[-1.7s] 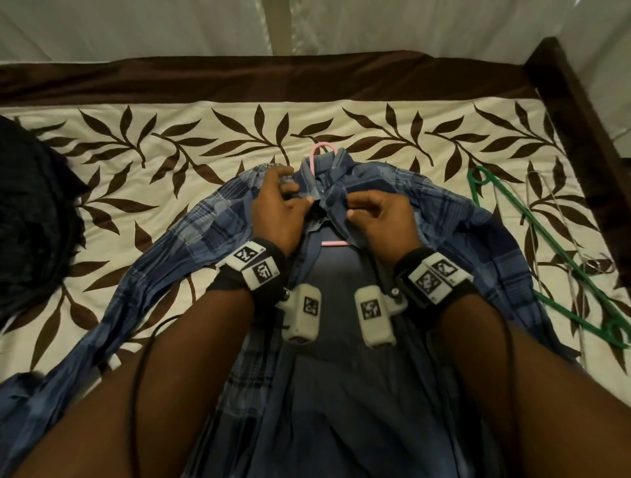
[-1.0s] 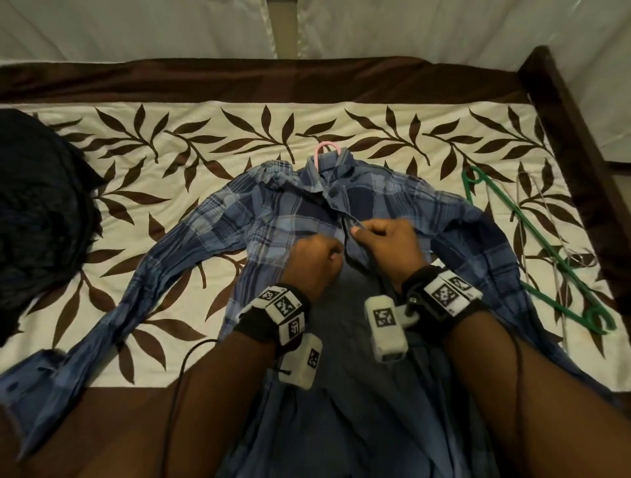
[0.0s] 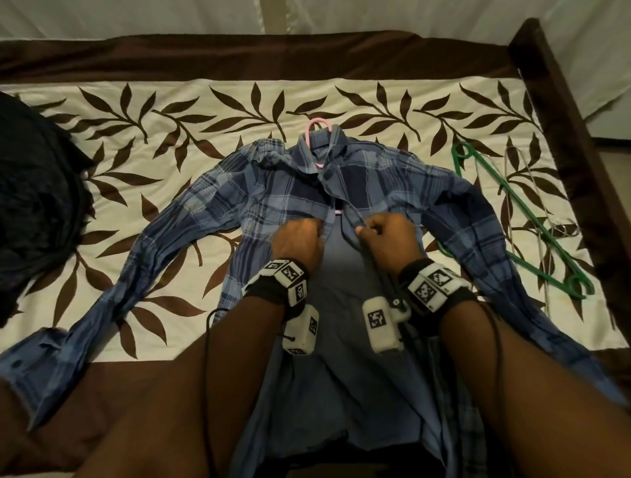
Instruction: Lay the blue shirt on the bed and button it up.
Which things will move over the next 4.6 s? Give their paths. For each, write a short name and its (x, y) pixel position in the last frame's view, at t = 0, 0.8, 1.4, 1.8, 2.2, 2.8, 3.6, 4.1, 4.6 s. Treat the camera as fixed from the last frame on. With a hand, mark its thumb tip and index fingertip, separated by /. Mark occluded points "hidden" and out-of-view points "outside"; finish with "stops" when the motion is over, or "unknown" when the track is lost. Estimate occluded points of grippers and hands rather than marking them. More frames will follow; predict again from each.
left hand: (319, 235)/(319, 235) (325, 214)/(331, 208) (324, 214)/(328, 218) (325, 215)/(328, 222) (330, 217)/(330, 224) (330, 217)/(331, 225) (340, 204)/(339, 214) (336, 211)/(336, 215) (341, 204)/(338, 213)
right hand: (361, 227)/(372, 243) (371, 232)/(373, 239) (354, 204)/(351, 207) (345, 213)/(336, 212) (340, 217)/(340, 207) (335, 222)/(339, 207) (343, 221)/(346, 211) (347, 217)/(348, 209) (345, 214)/(346, 206)

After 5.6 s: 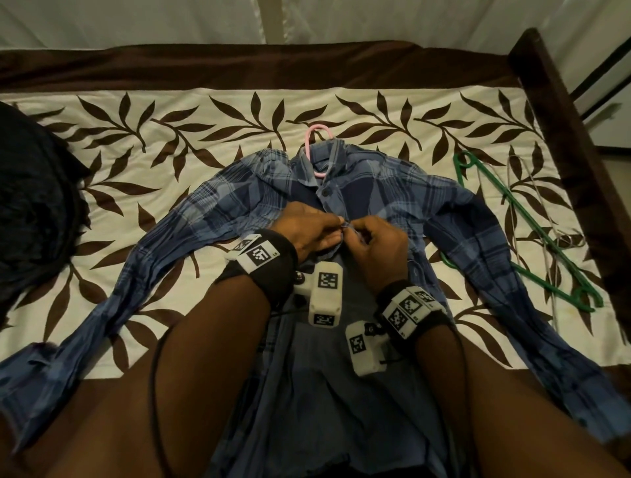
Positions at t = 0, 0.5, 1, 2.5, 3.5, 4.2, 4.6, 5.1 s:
blue plaid shirt: (349, 282) (345, 277) (339, 283) (338, 275) (338, 279) (335, 278) (338, 281) (342, 283)
left hand: (339, 221)/(341, 227) (335, 226)/(332, 230) (309, 256)/(309, 252) (335, 266)/(333, 277) (333, 268)/(332, 277) (336, 241)/(334, 267) (342, 261)/(340, 268) (340, 262)/(345, 268)
right hand: (350, 229)/(351, 232) (350, 215)/(354, 232) (373, 275)/(381, 265) (346, 263)/(342, 250) (343, 272)/(344, 258) (343, 278)/(343, 264) (344, 277)/(351, 258) (353, 267)/(360, 268)

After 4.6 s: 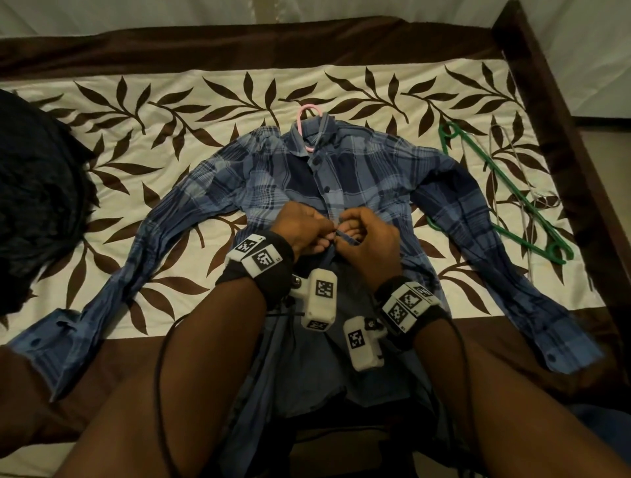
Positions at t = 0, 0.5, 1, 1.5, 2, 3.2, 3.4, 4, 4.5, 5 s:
left hand: (335, 224)/(333, 230) (333, 225)/(337, 229) (334, 229)/(331, 236) (326, 232)/(325, 229) (304, 286)/(306, 281) (324, 275)/(325, 281) (329, 277)/(334, 281) (333, 277)/(338, 279) (336, 280)/(340, 282) (334, 283)/(338, 284)
right hand: (337, 239)/(342, 220) (345, 229)/(351, 229) (340, 233)/(341, 225) (343, 228)/(338, 226) (364, 269)/(368, 276) (361, 279)/(357, 278) (351, 272)/(353, 259) (344, 276)/(345, 265) (346, 285)/(348, 271) (345, 282)/(349, 268)

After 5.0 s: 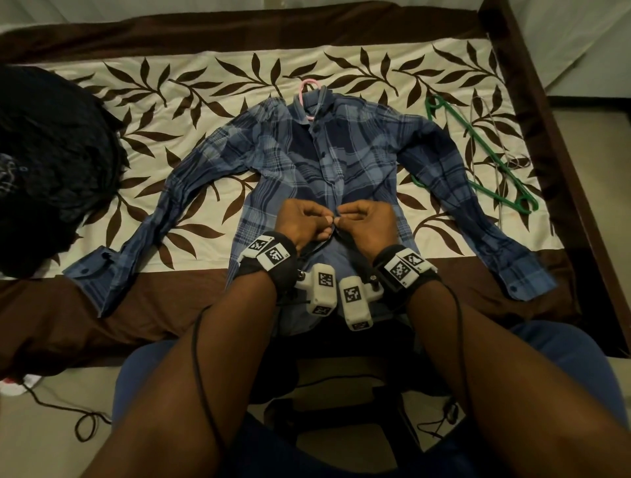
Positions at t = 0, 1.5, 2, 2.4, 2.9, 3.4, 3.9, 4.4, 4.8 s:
blue plaid shirt: (329, 190) (324, 183) (325, 185) (325, 184) (326, 195) (332, 204) stops
left hand: (328, 220)/(332, 219) (329, 215)/(323, 211) (330, 220)/(324, 215) (326, 222)/(327, 210) (291, 266)/(283, 273) (307, 296)/(303, 284) (312, 272)/(316, 273) (322, 267)/(326, 274) (326, 259)/(325, 270)
right hand: (337, 219)/(341, 208) (339, 217)/(341, 208) (340, 217)/(338, 213) (340, 216)/(337, 216) (369, 255)/(376, 254) (377, 266)/(379, 266) (349, 279)/(359, 279) (357, 267)/(354, 267) (345, 252)/(348, 244)

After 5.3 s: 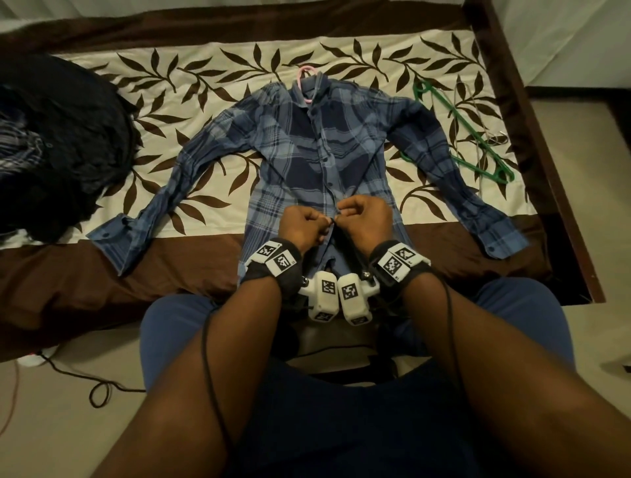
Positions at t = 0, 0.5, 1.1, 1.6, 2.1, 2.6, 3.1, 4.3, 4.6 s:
blue plaid shirt: (324, 168) (324, 166) (325, 164) (326, 165) (325, 166) (327, 164) (322, 163) (326, 145) (324, 148)
pink plastic hanger: (300, 78) (300, 78) (300, 78) (300, 78) (300, 78) (300, 78) (300, 78) outside (318, 47)
left hand: (326, 220)/(327, 226) (326, 218)/(328, 226) (327, 205)/(330, 220) (336, 210)/(336, 216) (341, 209)/(339, 217) (338, 213)/(337, 219) (334, 219)/(325, 224) (253, 199)/(253, 194) (261, 211)/(251, 201)
right hand: (337, 219)/(338, 208) (337, 221)/(338, 210) (332, 225)/(331, 215) (341, 220)/(342, 214) (345, 215)/(342, 205) (347, 206)/(344, 211) (339, 205)/(343, 215) outside (336, 11)/outside

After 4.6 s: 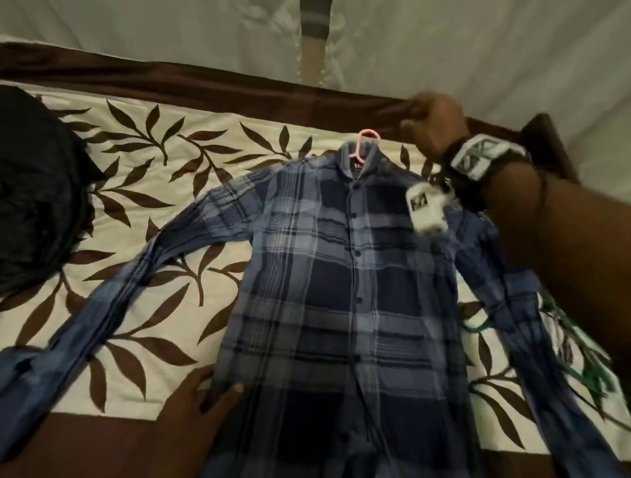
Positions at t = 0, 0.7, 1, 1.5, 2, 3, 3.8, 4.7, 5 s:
blue plaid shirt: (357, 301) (371, 352) (389, 382) (410, 403) (399, 392) (412, 431) (390, 372) (384, 352) (382, 346)
left hand: (243, 393)/(230, 371) outside/(165, 470) outside outside outside outside outside (372, 474)/(371, 463) (373, 467)/(363, 463)
right hand: (404, 126)/(408, 111) outside outside outside outside outside outside outside (405, 467)/outside

